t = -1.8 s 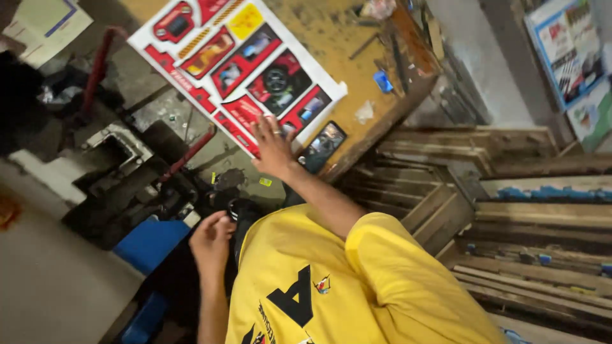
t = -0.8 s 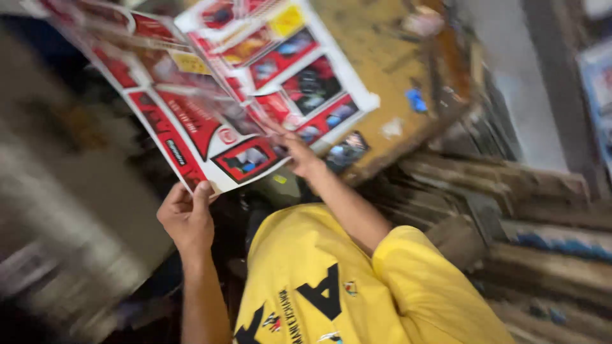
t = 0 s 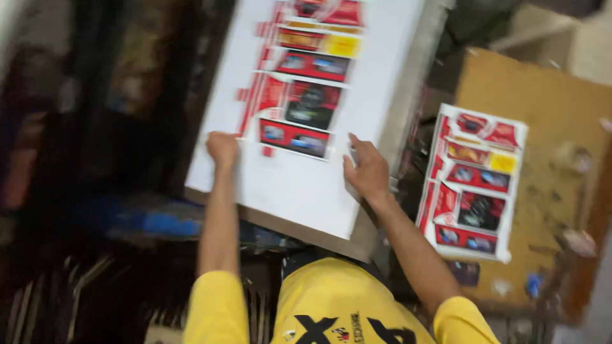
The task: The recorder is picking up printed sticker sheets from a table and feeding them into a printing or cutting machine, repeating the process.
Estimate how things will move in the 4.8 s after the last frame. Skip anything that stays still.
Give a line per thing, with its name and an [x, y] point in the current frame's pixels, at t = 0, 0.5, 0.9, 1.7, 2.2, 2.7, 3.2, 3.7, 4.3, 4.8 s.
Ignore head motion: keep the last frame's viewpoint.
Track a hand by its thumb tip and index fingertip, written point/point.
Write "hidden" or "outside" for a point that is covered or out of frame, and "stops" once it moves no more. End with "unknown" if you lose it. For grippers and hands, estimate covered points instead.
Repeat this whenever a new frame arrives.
red car sticker sheet: [304, 72] hidden hidden hidden [482, 4] hidden hidden hidden hidden hidden
red car sticker sheet: [475, 182] [475, 182] [474, 162] [447, 144] [350, 69] [314, 38] [314, 38] [314, 38] [314, 38] hidden
red car sticker sheet: hidden hidden hidden [481, 172] [481, 172] [481, 172] [481, 172] [485, 165] [409, 106] [336, 64]
left hand: [232, 135]/[230, 139] [341, 209]/[339, 197] [376, 202]/[376, 201] [378, 170]/[377, 171] [278, 111]/[278, 119] [215, 153]/[217, 146] [389, 233]/[388, 230] [377, 188]/[380, 190] [339, 160]/[343, 166] [265, 114]/[263, 123]
right hand: [351, 160]/[355, 137] [381, 204]/[405, 183] [396, 196]/[414, 181] [427, 195]/[424, 180] [368, 133]/[381, 113] [392, 187]/[409, 169] [388, 203]/[408, 186] [412, 204]/[420, 196] [418, 183]/[412, 168] [351, 143]/[355, 125]

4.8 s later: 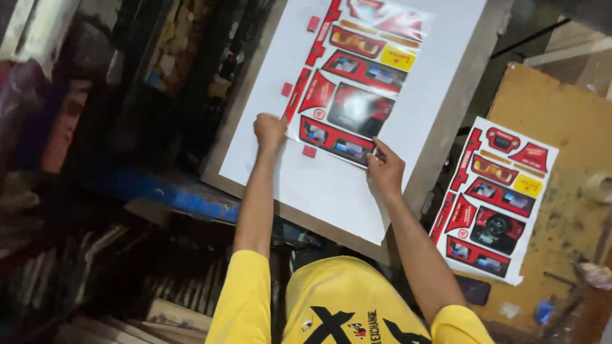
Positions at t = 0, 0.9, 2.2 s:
red car sticker sheet: [495, 198] [495, 198] [361, 94]
left hand: [283, 118]/[279, 127] [379, 233]/[379, 230] [282, 135]/[283, 137]
right hand: [367, 156]/[373, 139] [391, 216]/[413, 198] [373, 168]/[379, 150]

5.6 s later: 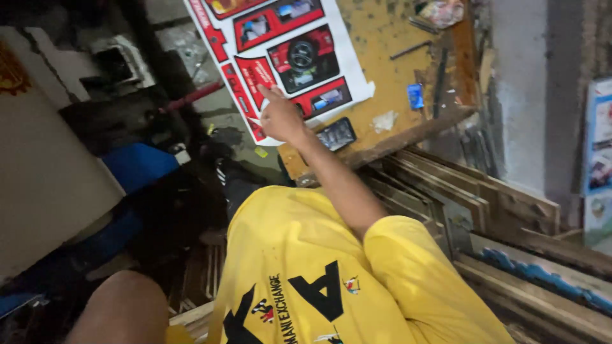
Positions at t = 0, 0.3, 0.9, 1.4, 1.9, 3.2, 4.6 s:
red car sticker sheet: [277, 33] [277, 33] [277, 33] [277, 33] [277, 33] [248, 30] outside
right hand: [264, 120]/[266, 120] [261, 110]/[267, 114] [256, 131]/[265, 123] [270, 137]/[263, 108] [263, 122]/[260, 116] [314, 92]/[310, 82] [270, 135]/[267, 120]

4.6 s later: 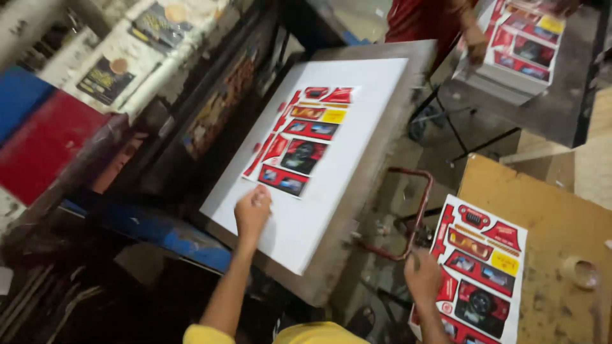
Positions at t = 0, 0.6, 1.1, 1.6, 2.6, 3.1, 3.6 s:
red car sticker sheet: [475, 272] [475, 272] [504, 266] [489, 236] hidden hidden hidden
red car sticker sheet: hidden hidden hidden [499, 242] [499, 242] [499, 242] [482, 223]
left hand: [268, 193]/[268, 197] [422, 291]/[425, 294] [459, 279]/[458, 269] [430, 266]/[426, 254] unknown
right hand: [410, 257]/[416, 247] [429, 277]/[441, 262] unknown

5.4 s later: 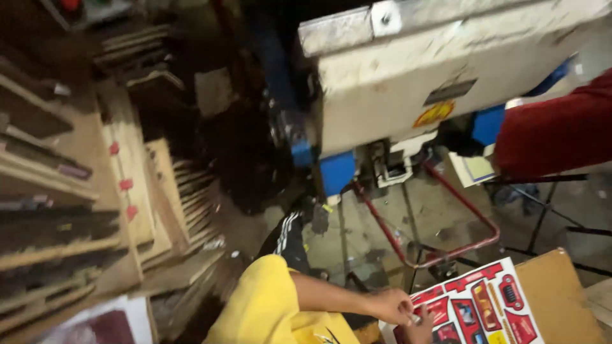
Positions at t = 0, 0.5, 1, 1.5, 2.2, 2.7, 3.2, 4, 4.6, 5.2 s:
red car sticker sheet: [464, 315] [443, 324] [488, 284] [428, 129] hidden hidden hidden [581, 171] hidden hidden
red car sticker sheet: hidden hidden hidden [449, 287] [449, 287] [449, 287] [450, 256] [441, 125] hidden hidden
left hand: [407, 324]/[406, 311] [422, 342]/[420, 336] [413, 285]/[413, 280] [361, 110]/[356, 113] [359, 150]/[361, 150] [353, 238]/[352, 238] [389, 236]/[385, 240] [368, 104]/[362, 108] [322, 131]/[319, 136] [356, 237]/[351, 241]
right hand: [401, 307]/[419, 298] [402, 320]/[415, 310] [416, 338]/[424, 322] [400, 182]/[422, 180] [368, 242]/[398, 254] [370, 240]/[395, 248] [374, 290]/[385, 294] [398, 180]/[418, 178] [360, 251]/[389, 261] [364, 246]/[386, 252]

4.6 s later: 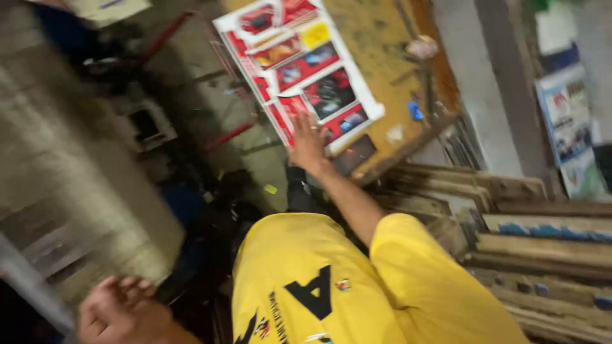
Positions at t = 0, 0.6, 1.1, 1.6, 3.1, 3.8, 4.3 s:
red car sticker sheet: [298, 72] [298, 72] [267, 69] [96, 65] hidden hidden hidden
red car sticker sheet: hidden hidden [327, 75] [327, 75] [285, 63] [264, 72] [129, 84]
left hand: [115, 273]/[126, 269] [273, 156]/[279, 160] [258, 139]/[257, 131] [110, 183]/[127, 186] [272, 153]/[263, 153] [244, 129]/[250, 132] [106, 174]/[113, 179]
right hand: [290, 149]/[296, 117] [282, 147]/[288, 119] [318, 130]/[319, 114] [226, 118]/[216, 95] [354, 161]/[358, 144] [317, 117]/[325, 100] [195, 121]/[182, 98]

